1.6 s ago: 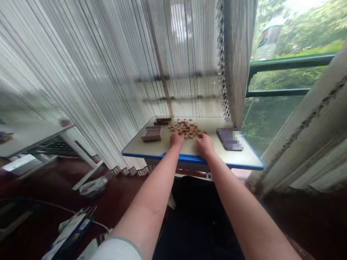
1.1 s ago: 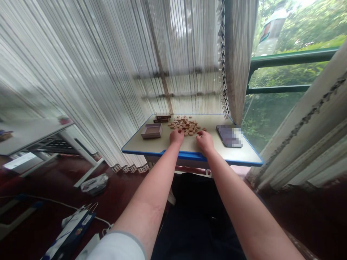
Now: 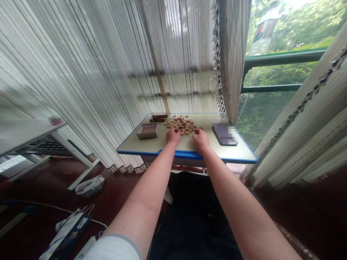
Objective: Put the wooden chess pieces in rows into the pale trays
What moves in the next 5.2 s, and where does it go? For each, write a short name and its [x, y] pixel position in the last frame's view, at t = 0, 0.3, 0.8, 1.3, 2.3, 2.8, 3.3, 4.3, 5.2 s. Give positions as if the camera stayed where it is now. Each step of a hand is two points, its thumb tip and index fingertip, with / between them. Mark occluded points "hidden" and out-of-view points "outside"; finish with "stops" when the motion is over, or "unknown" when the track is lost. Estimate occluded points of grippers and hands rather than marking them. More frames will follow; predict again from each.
pale square cardboard tray: [149, 129] [149, 129] [149, 129] [143, 130] [144, 127] [164, 120] [181, 134] [183, 132] [183, 132]
left hand: [179, 131]/[179, 132] [179, 131]/[179, 132] [179, 131]/[179, 132] [157, 125]/[157, 123] [138, 130]/[138, 128] [158, 125]/[155, 119] [175, 132]/[173, 127] [177, 127]/[178, 128] [181, 134]/[179, 134]

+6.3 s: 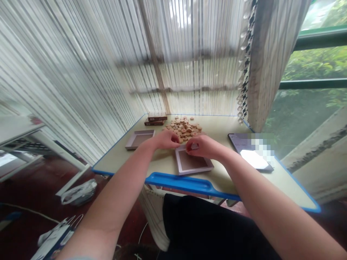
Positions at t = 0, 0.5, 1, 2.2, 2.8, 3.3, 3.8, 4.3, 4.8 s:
left hand: [178, 145]/[178, 146] [181, 146]/[180, 147] [181, 146]/[180, 148] [182, 146]/[182, 147] [179, 140]/[182, 139] [183, 141]/[180, 143] [183, 139]/[183, 137] [181, 134]/[182, 134] [180, 135]/[180, 134]
right hand: [190, 151]/[188, 150] [189, 154]/[189, 153] [188, 153]/[189, 152] [185, 151]/[182, 149] [199, 140]/[196, 141] [192, 141]/[197, 142] [193, 139]/[194, 140] [194, 136]/[196, 141] [196, 138]/[198, 136]

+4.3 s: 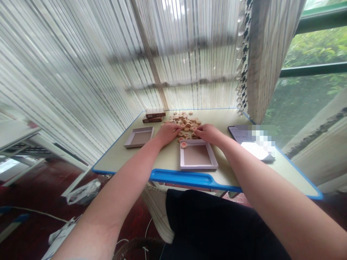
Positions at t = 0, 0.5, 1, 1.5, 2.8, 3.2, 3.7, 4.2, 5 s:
left hand: [180, 129]/[181, 129] [178, 130]/[179, 130] [179, 131]/[178, 131] [179, 131]/[177, 131] [177, 129]/[176, 129] [177, 126]/[175, 129] [172, 127]/[175, 126] [165, 128]/[170, 124] [173, 131]/[172, 129]
right hand: [193, 131]/[195, 136] [195, 132]/[197, 131] [196, 133]/[198, 132] [203, 134]/[203, 134] [202, 130]/[204, 130] [204, 132]/[201, 129] [200, 131]/[201, 129] [205, 130]/[199, 127] [203, 130]/[202, 130]

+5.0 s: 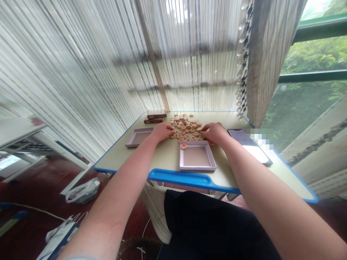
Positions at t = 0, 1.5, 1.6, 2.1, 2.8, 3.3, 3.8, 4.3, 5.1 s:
left hand: [174, 132]/[173, 130] [167, 126]/[170, 127] [167, 126]/[171, 126] [173, 128]/[176, 128] [174, 129]/[176, 129] [189, 129]/[192, 127] [190, 132]/[190, 134] [187, 132]/[187, 134] [187, 131]/[182, 134]
right hand: [203, 132]/[202, 132] [204, 131]/[201, 131] [205, 131]/[201, 131] [211, 144]/[211, 143] [210, 128]/[204, 125] [199, 123]/[195, 128] [199, 125]/[197, 130] [206, 129]/[204, 127] [200, 126]/[198, 124]

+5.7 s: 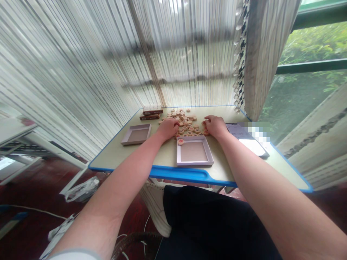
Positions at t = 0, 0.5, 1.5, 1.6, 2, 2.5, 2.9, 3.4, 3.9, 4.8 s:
left hand: [177, 125]/[180, 126] [177, 124]/[180, 126] [170, 124]/[172, 123] [170, 124]/[171, 122] [171, 124]/[173, 123] [168, 122]/[174, 118] [164, 124]/[168, 118] [168, 124]/[168, 123] [163, 125]/[168, 123] [172, 123]/[175, 122]
right hand: [207, 120]/[204, 119] [198, 126]/[200, 126] [211, 125]/[207, 122] [210, 125]/[206, 122] [213, 123]/[211, 116] [203, 123]/[199, 121] [201, 122]/[197, 121] [200, 122]/[197, 122] [199, 122]/[197, 123] [208, 123]/[203, 118]

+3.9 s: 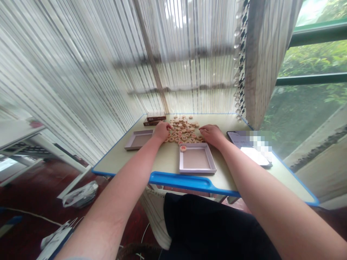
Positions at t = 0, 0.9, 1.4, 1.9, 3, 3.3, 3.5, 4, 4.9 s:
left hand: [166, 132]/[171, 129] [175, 129]/[178, 128] [174, 130]/[178, 129] [173, 130]/[175, 130] [166, 130]/[170, 126] [166, 129]/[171, 125] [171, 129]/[177, 127] [170, 130]/[175, 130] [174, 130]/[176, 129]
right hand: [202, 130]/[199, 130] [210, 130]/[205, 125] [225, 121]/[227, 115] [222, 118]/[217, 117] [196, 128]/[190, 128] [196, 130]/[193, 129] [197, 129]/[194, 129] [196, 129]/[192, 128] [193, 131]/[191, 132]

